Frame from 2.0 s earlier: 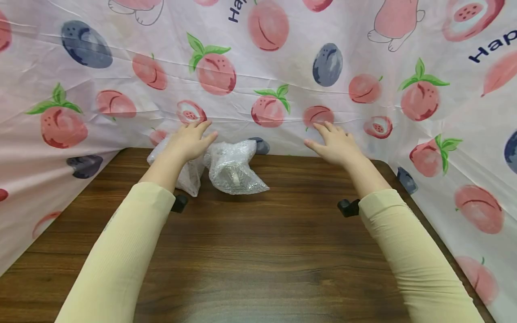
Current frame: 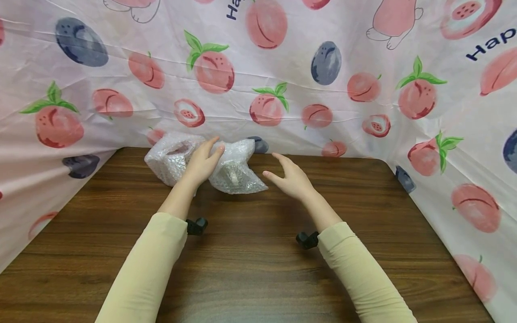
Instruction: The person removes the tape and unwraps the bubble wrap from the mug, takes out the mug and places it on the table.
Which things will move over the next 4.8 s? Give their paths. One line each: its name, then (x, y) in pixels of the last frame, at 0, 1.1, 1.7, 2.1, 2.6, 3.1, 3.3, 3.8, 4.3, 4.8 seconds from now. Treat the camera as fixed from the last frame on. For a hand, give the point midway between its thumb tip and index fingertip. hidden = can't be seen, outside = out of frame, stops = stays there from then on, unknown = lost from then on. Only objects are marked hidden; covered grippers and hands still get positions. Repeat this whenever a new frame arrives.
left hand: (213, 141) (207, 145) (205, 148) (207, 150) unknown
right hand: (259, 162) (240, 174) (236, 175) stops

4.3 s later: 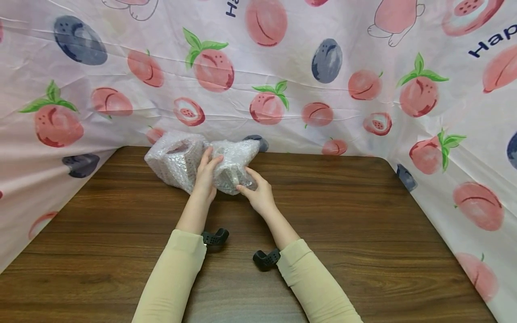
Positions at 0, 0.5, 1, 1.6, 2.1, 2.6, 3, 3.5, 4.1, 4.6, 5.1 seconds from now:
cream ceramic mug: (232, 170) (232, 170) (234, 167) (239, 165) (246, 165) (256, 169) (263, 174) (267, 180) (270, 185) (271, 188) (271, 190)
bubble wrap sheet: (233, 166) (234, 166) (237, 163) (241, 160) (248, 160) (258, 162) (264, 167) (268, 173) (271, 180) (272, 183) (273, 186)
right hand: (232, 176) (233, 176) (235, 173) (240, 171) (247, 172) (257, 176) (264, 182) (266, 187) (270, 194) (271, 197) (270, 200)

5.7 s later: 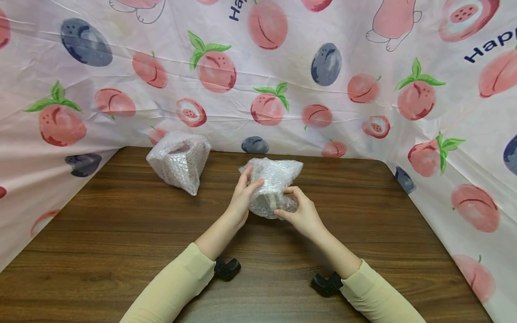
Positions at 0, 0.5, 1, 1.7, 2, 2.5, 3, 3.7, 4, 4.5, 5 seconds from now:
right hand: (270, 201) (271, 199) (276, 196) (286, 182) (283, 182) (278, 185) (279, 183) (281, 181) (279, 183) (279, 174) (281, 175)

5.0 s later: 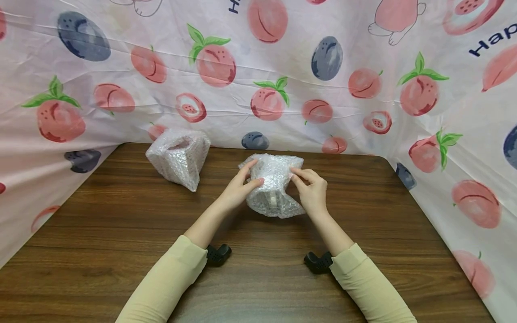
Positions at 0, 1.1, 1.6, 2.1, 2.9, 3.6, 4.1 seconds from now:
right hand: (281, 171) (283, 177) (283, 177) (284, 174) (286, 174) (291, 175) (292, 176)

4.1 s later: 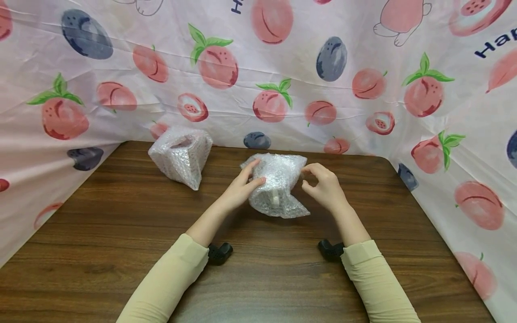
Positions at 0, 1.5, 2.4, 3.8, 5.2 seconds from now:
bubble wrap sheet: (276, 185) (275, 187) (271, 187) (266, 187) (271, 199)
left hand: (254, 168) (256, 172) (238, 156) (210, 146) (215, 184)
right hand: (294, 176) (290, 171) (282, 173) (292, 168) (311, 182)

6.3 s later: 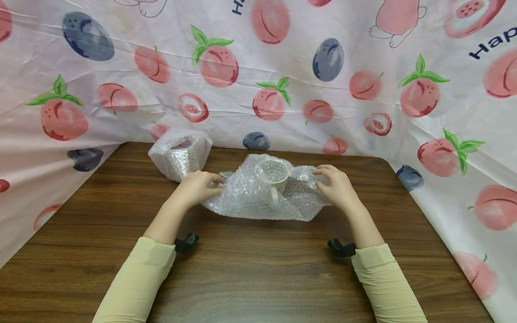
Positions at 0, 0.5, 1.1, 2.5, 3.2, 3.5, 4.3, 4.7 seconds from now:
bubble wrap sheet: (264, 193) (265, 197) (262, 200) stops
left hand: (216, 186) (218, 192) (224, 203) (226, 207) unknown
right hand: (304, 177) (304, 178) (304, 179) (291, 191) (287, 193) (286, 190) (300, 179) (308, 181)

